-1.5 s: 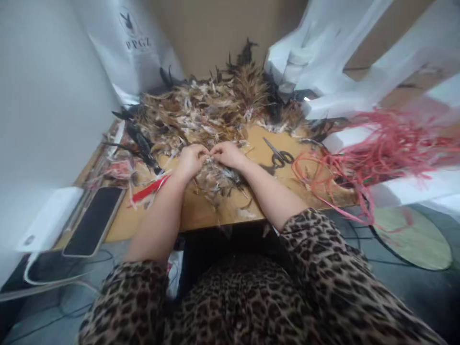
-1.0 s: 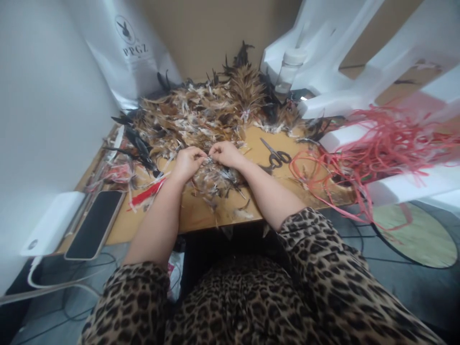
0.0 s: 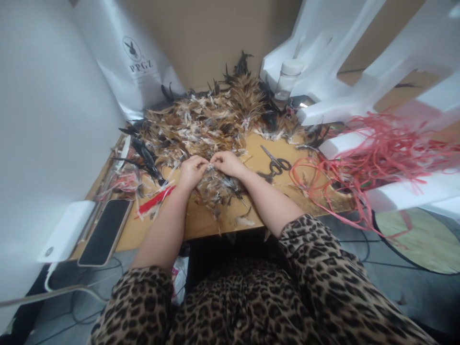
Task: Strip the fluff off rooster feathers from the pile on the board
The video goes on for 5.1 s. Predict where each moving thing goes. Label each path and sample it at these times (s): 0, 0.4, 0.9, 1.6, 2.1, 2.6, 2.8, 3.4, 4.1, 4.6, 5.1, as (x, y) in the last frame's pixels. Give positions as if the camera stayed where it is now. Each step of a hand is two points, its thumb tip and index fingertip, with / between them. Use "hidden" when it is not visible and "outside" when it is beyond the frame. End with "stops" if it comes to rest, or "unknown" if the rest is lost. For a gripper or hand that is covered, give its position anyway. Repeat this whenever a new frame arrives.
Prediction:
dark feather with white fluff: (209, 165) (211, 165) (211, 165) (212, 165) (206, 151) (209, 151) (207, 151) (208, 152) stops
left hand: (206, 165)/(208, 165) (205, 166)/(206, 168) (203, 169)/(203, 171) (214, 171)/(209, 169) (200, 155)/(197, 152) (206, 158)/(202, 152) (205, 157)/(200, 151) (208, 161)/(204, 157) stops

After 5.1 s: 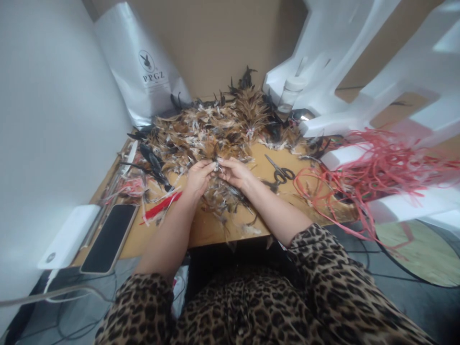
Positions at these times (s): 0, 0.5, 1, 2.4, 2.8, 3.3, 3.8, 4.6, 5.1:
dark feather with white fluff: (216, 163) (218, 164) (212, 159) (214, 161) (213, 163) (220, 157) (252, 146) (295, 131) hidden
left hand: (217, 165)/(212, 164) (220, 170)/(217, 169) (215, 165)/(210, 164) (213, 163)/(212, 166) (213, 164)/(210, 166) (212, 164)/(212, 162) (210, 163)/(211, 161) (204, 161)/(205, 158) (205, 160)/(206, 159)

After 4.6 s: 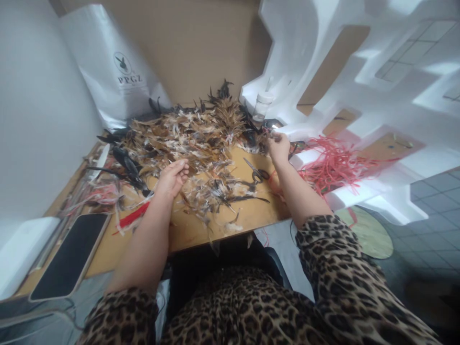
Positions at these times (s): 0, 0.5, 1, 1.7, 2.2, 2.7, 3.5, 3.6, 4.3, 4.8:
brown rooster feather: hidden hidden (226, 162) (206, 160) (202, 166) (202, 164) (200, 162) (199, 162) (198, 167) (199, 166)
left hand: (186, 164)/(186, 161) (187, 163)/(188, 162) (190, 164)/(191, 163) (195, 167)/(196, 165) (199, 168)/(197, 170) (192, 163)/(190, 162) (198, 168)/(195, 168) stops
right hand: (270, 140)/(271, 135) (225, 158)/(224, 159) (231, 165)/(230, 162) (205, 160)/(211, 160) (201, 163)/(207, 164) (200, 160)/(208, 163) (202, 163)/(204, 159) (202, 161)/(203, 159) (194, 165)/(200, 166) (197, 165)/(202, 165)

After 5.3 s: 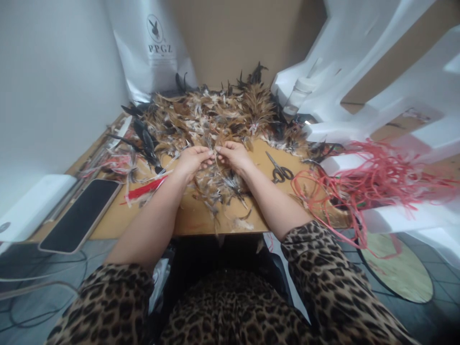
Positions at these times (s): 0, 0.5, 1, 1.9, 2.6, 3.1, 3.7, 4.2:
right hand: (213, 147)/(222, 151) (214, 151)/(224, 156) (213, 151)/(223, 156) (223, 142)/(227, 144) (225, 139)/(229, 142) (219, 142)/(225, 147) (222, 140)/(226, 143) (218, 143)/(220, 144)

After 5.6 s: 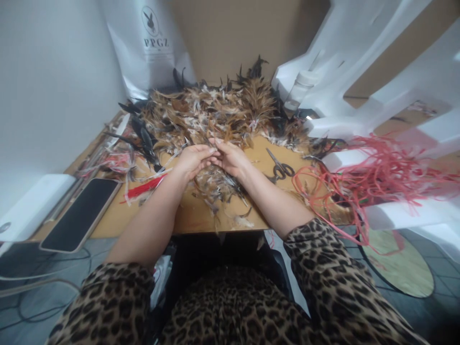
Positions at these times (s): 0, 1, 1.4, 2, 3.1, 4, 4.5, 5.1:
left hand: (217, 150)/(216, 152) (219, 152)/(215, 157) (221, 156)/(219, 160) (222, 156)/(216, 158) (217, 155)/(215, 159) (218, 160)/(217, 162) (220, 156)/(220, 157) (217, 153)/(216, 155)
right hand: (214, 140)/(211, 141) (218, 133)/(213, 142) (215, 136)/(206, 147) (219, 134)/(204, 144) (225, 135)/(228, 141) (214, 152)/(220, 158) (216, 145)/(225, 152) (214, 148)/(217, 148)

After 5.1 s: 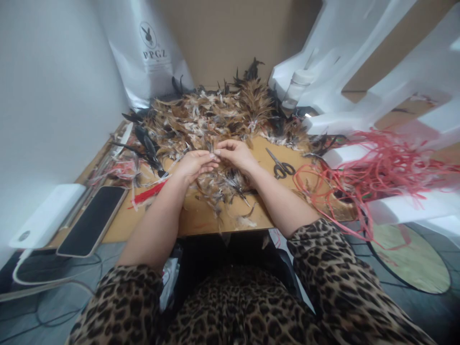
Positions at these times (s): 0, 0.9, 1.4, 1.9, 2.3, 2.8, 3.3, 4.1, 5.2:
small bunch of brown feathers: (211, 148) (211, 149) (213, 147) (204, 141) (206, 141) (210, 148) (212, 150) (211, 148) (202, 141)
slender brown feather: hidden hidden hidden (216, 171) (215, 155) (216, 156) (217, 154) (214, 152) hidden
left hand: (217, 156)/(217, 158) (218, 156)/(216, 160) (218, 157)/(216, 158) (209, 149)/(207, 151) (209, 149)/(208, 151) (217, 156)/(215, 158) (217, 160)/(215, 162) (216, 154)/(215, 158) (206, 150)/(207, 152)
right hand: (214, 152)/(217, 151) (213, 157)/(215, 155) (214, 150)/(217, 153) (220, 175)/(215, 170) (217, 156)/(218, 158) (218, 160)/(220, 161) (218, 160)/(219, 161) (215, 150)/(217, 152) (222, 159)/(220, 160)

